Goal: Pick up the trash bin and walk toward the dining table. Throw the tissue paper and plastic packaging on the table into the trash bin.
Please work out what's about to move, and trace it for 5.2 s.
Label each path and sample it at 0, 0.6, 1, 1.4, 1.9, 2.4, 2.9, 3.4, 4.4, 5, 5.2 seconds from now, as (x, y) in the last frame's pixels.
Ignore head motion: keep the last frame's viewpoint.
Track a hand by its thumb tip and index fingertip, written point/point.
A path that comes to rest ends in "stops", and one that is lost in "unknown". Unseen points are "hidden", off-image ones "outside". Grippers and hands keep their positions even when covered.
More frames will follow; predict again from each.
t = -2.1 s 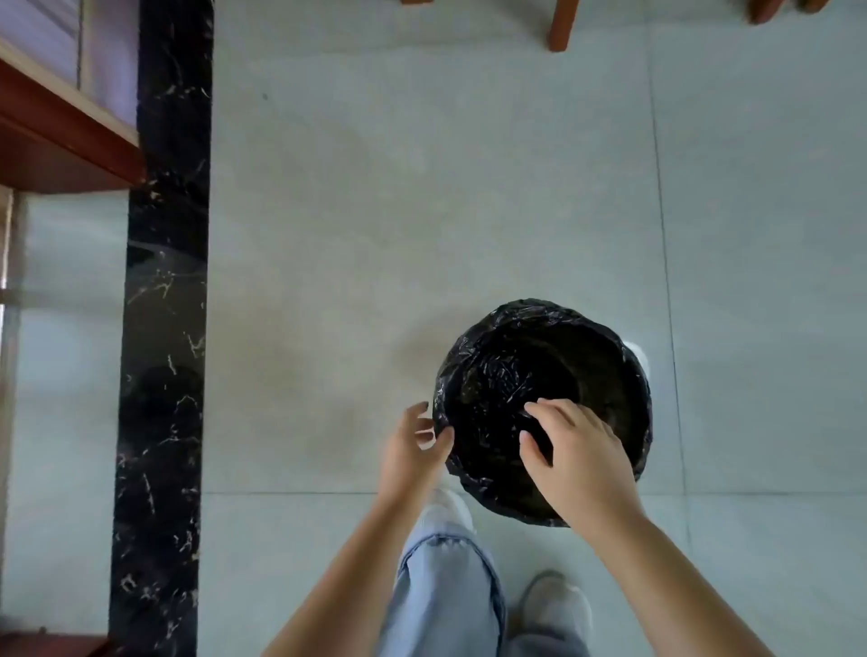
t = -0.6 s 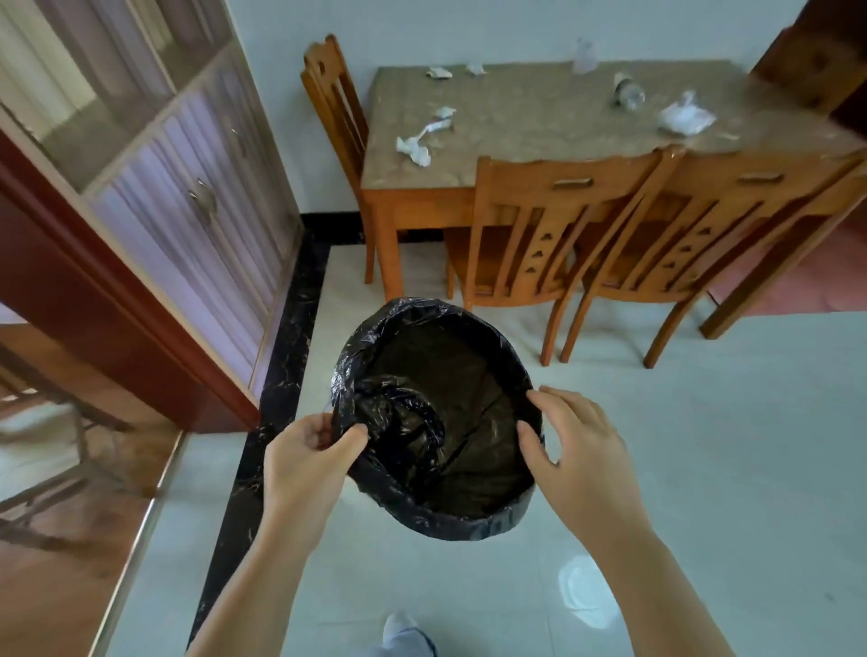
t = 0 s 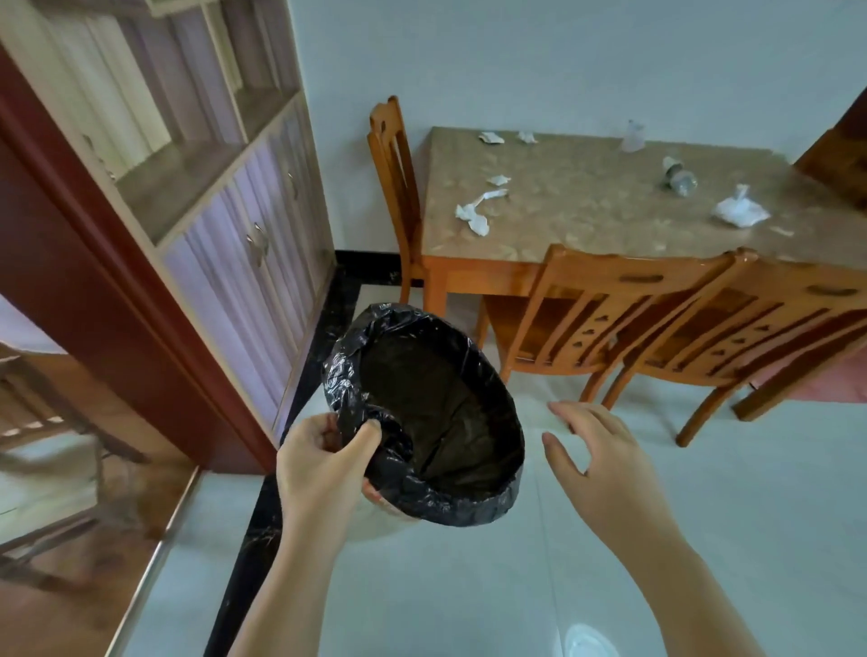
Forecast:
trash bin with black liner: (423, 415) (422, 232) (408, 177) (394, 147) (413, 131) (427, 128) (432, 120) (427, 123) (426, 124) (421, 118) (404, 109)
large crumpled white tissue: (475, 221) (475, 221) (475, 221) (475, 221) (472, 210) (482, 142) (427, 100) stops
long white wrapper strip: (489, 195) (489, 195) (489, 195) (489, 195) (489, 195) (489, 195) (489, 195) (489, 195) (489, 169) (411, 192) (459, 105)
left hand: (371, 423)/(361, 428) (391, 228)/(380, 239) (388, 176)/(380, 184) (386, 145)/(377, 147) (400, 133)/(395, 128) (413, 125)/(407, 123) (418, 119)/(413, 117) (411, 125)/(406, 123) (408, 126)/(404, 123) (400, 120)/(398, 116) (380, 111)/(377, 108)
right hand: (547, 436)/(549, 404) (508, 250)/(509, 235) (479, 215)/(480, 207) (465, 202)/(471, 197) (477, 226)/(482, 228) (492, 176)/(491, 171) (448, 143)/(444, 138) (483, 183)/(483, 184) (481, 134)/(482, 132) (425, 144)/(425, 147) (421, 115)/(419, 113)

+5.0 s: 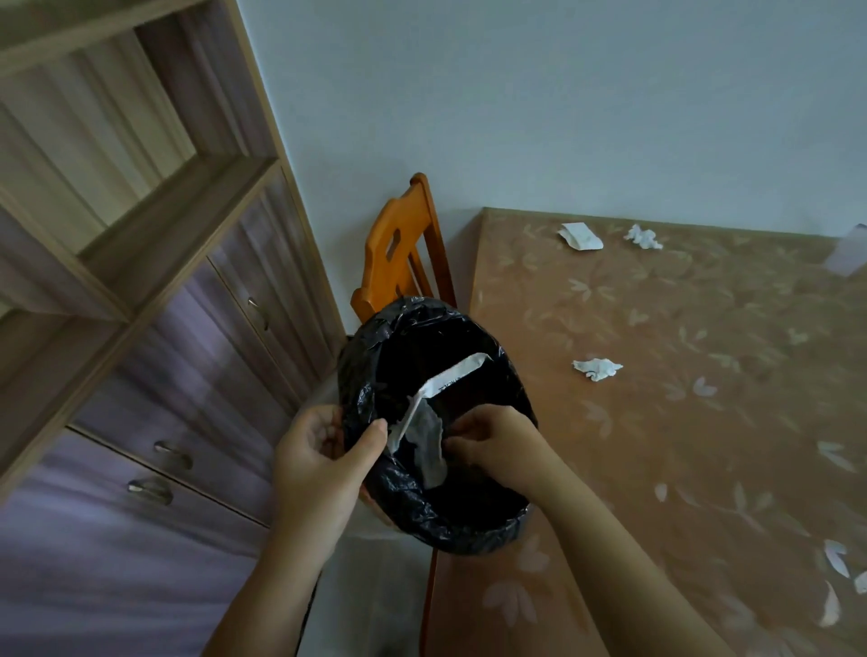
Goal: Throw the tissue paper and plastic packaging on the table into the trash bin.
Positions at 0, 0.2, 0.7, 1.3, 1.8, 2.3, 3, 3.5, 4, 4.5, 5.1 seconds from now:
trash bin with black liner: (431, 425) (383, 416) (137, 291) (247, 121) (417, 100) (509, 164) (534, 171) (512, 157) (490, 147) (509, 141) (514, 128)
long white wrapper strip: (431, 389) (533, 223) stops
small crumpled white tissue: (596, 368) (596, 368) (596, 368) (596, 368) (596, 368) (596, 368) (587, 373) (586, 245) (500, 200) stops
folded white tissue: (580, 237) (580, 237) (580, 237) (580, 237) (580, 237) (580, 237) (580, 237) (580, 237) (580, 237) (580, 237) (580, 256)
left hand: (376, 419)/(366, 423) (318, 410)/(303, 418) (82, 286)/(78, 278) (213, 121)/(212, 116) (399, 98)/(398, 92) (500, 154)/(494, 152) (517, 163)/(517, 160) (494, 148)/(493, 147) (475, 138)/(467, 142) (494, 135)/(491, 127) (495, 122)/(490, 121)
right hand: (444, 435)/(446, 432) (437, 388)/(431, 376) (305, 315)/(311, 299) (399, 238)/(407, 223) (503, 249)/(512, 241) (568, 332)/(580, 333) (588, 367)/(592, 370) (589, 240)/(588, 234) (527, 192)/(527, 183) (587, 228)/(589, 226) (577, 249)/(583, 246)

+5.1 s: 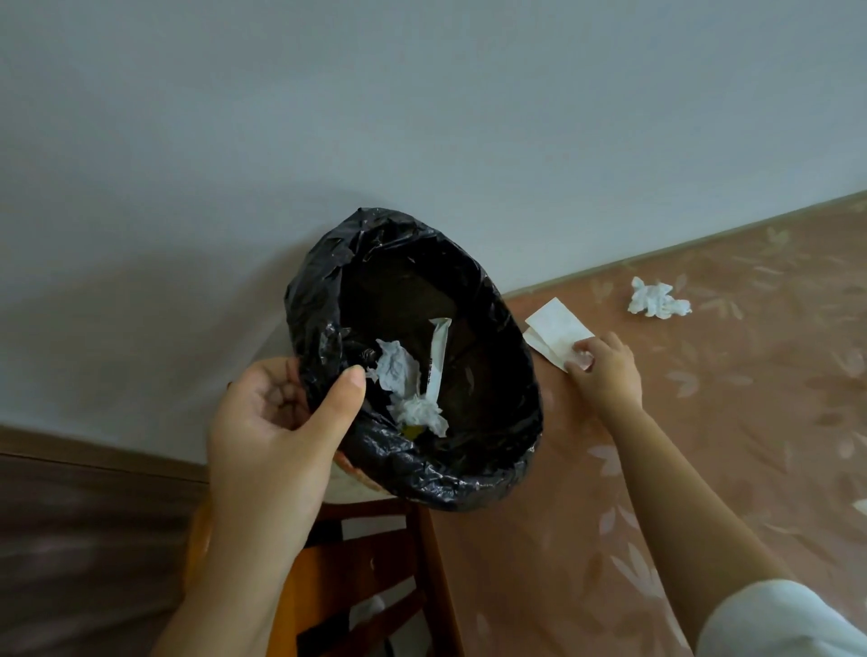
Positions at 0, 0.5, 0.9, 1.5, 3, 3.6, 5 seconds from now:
trash bin with black liner: (413, 360) (417, 390) (457, 449) (544, 436) (621, 304) (607, 550) hidden
folded white tissue: (558, 335) (582, 363) (627, 357) (500, 382) stops
crumpled white tissue ball: (658, 299) (658, 299) (658, 299) (658, 299) (662, 354) (807, 515) hidden
left hand: (353, 377)/(336, 360) (364, 402)/(344, 389) (406, 445)/(377, 443) (512, 423)/(463, 412) (579, 300)/(548, 289) (544, 523)/(517, 507) unknown
right hand: (569, 362)/(574, 350) (593, 394)/(593, 394) (661, 429)/(665, 421) (658, 425)/(647, 409) (670, 369)/(663, 369) (784, 514)/(805, 533) unknown

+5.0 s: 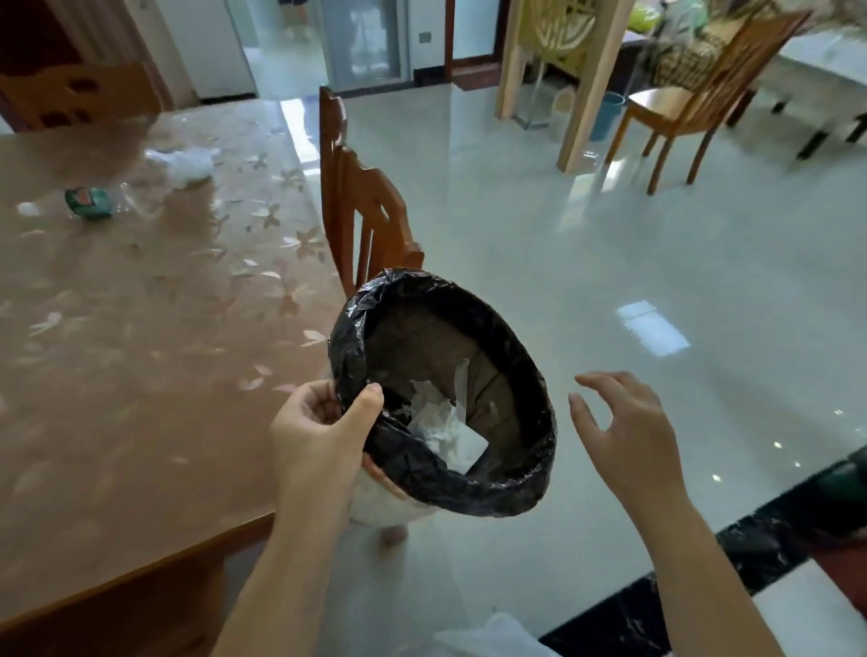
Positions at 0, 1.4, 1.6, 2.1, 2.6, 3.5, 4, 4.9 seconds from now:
trash bin with black liner: (442, 396) (490, 71) (460, 17) outside outside (224, 55) (225, 56) (264, 35)
translucent white plastic bag: (186, 164) (186, 164) (186, 164) (186, 164) (186, 164) (186, 164) (190, 190) (184, 122)
left hand: (376, 389)/(362, 384) (472, 71)/(465, 76) (446, 19)/(440, 25) outside outside (232, 55)/(244, 53) (236, 50)/(248, 58) (272, 36)/(279, 39)
right hand: (574, 398)/(578, 379) (522, 76)/(521, 72) (485, 38)/(480, 34) (383, 5)/(376, 2) (279, 15)/(271, 14) (199, 123)/(186, 128) (198, 148)/(196, 153) (220, 25)/(223, 12)

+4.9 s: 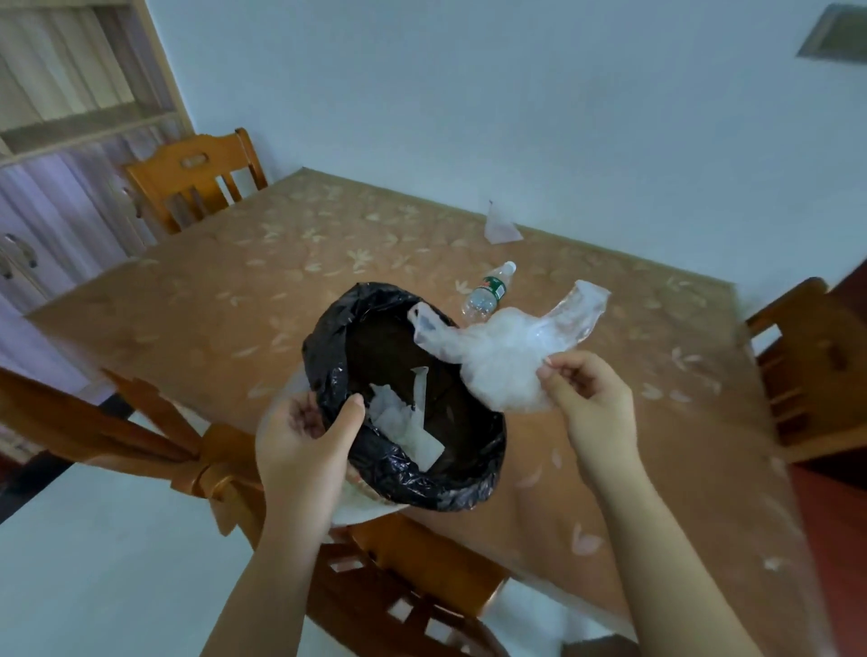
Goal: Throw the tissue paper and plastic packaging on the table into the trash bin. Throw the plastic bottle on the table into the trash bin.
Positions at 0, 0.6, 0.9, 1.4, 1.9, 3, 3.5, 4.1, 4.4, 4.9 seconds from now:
trash bin with black liner: (401, 400) (487, 442) (561, 388) (512, 305) (437, 250) (462, 264) (564, 313) (604, 392) (583, 399) (522, 322)
translucent white plastic bag: (508, 355) (528, 369) stops
plastic bottle with green label: (489, 291) (489, 291) (489, 291) (489, 291) (494, 290) (517, 287) (599, 300) (622, 418) (573, 440) (549, 349)
left hand: (355, 392)/(345, 408) (447, 438)/(434, 432) (510, 392)/(510, 425) (483, 311)/(484, 333) (416, 257)/(414, 272) (441, 273)/(435, 288) (537, 318)/(532, 339) (572, 396)/(555, 423) (534, 403)/(526, 421) (485, 320)/(478, 345)
right hand: (538, 369)/(544, 368) (581, 432)/(577, 421) (673, 392)/(668, 383) (569, 323)/(568, 317) (485, 292)/(505, 281) (516, 301)/(531, 280) (642, 324)/(621, 289) (662, 389)/(643, 375) (582, 415)/(573, 396) (597, 314)/(600, 306)

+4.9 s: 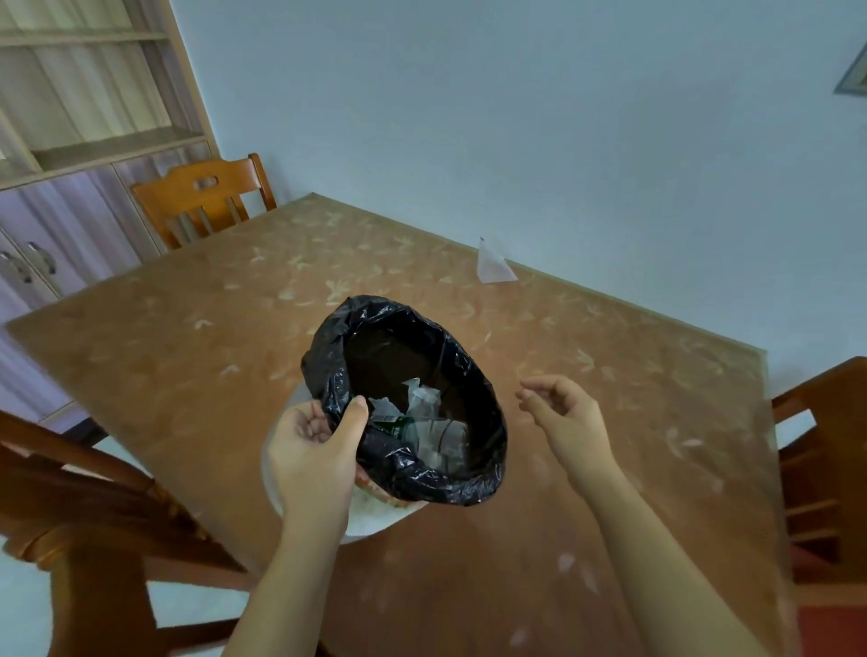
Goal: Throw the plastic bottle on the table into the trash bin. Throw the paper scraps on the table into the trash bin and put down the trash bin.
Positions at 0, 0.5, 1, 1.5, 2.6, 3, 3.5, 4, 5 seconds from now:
trash bin with black liner: (400, 404) (435, 254) (446, 234) (439, 235) (473, 300) (470, 376) (465, 457) (453, 501) outside
pale paper scrap with pink edge: (493, 264) (493, 264) (490, 258) (485, 262) (537, 274) (512, 351) (437, 424) (404, 463) (404, 463)
left hand: (354, 397)/(329, 431) (415, 248)/(403, 266) (434, 227)/(425, 240) (422, 227)/(414, 238) (440, 295)/(430, 309) (419, 374)/(395, 398) (392, 450)/(375, 473) (368, 493)/(352, 520) outside
right hand: (521, 394)/(520, 386) (509, 277)/(510, 275) (494, 251)/(498, 246) (487, 253)/(490, 250) (559, 270)/(557, 266) (543, 360)/(543, 349) (490, 418)/(476, 399) (528, 474)/(518, 446) outside

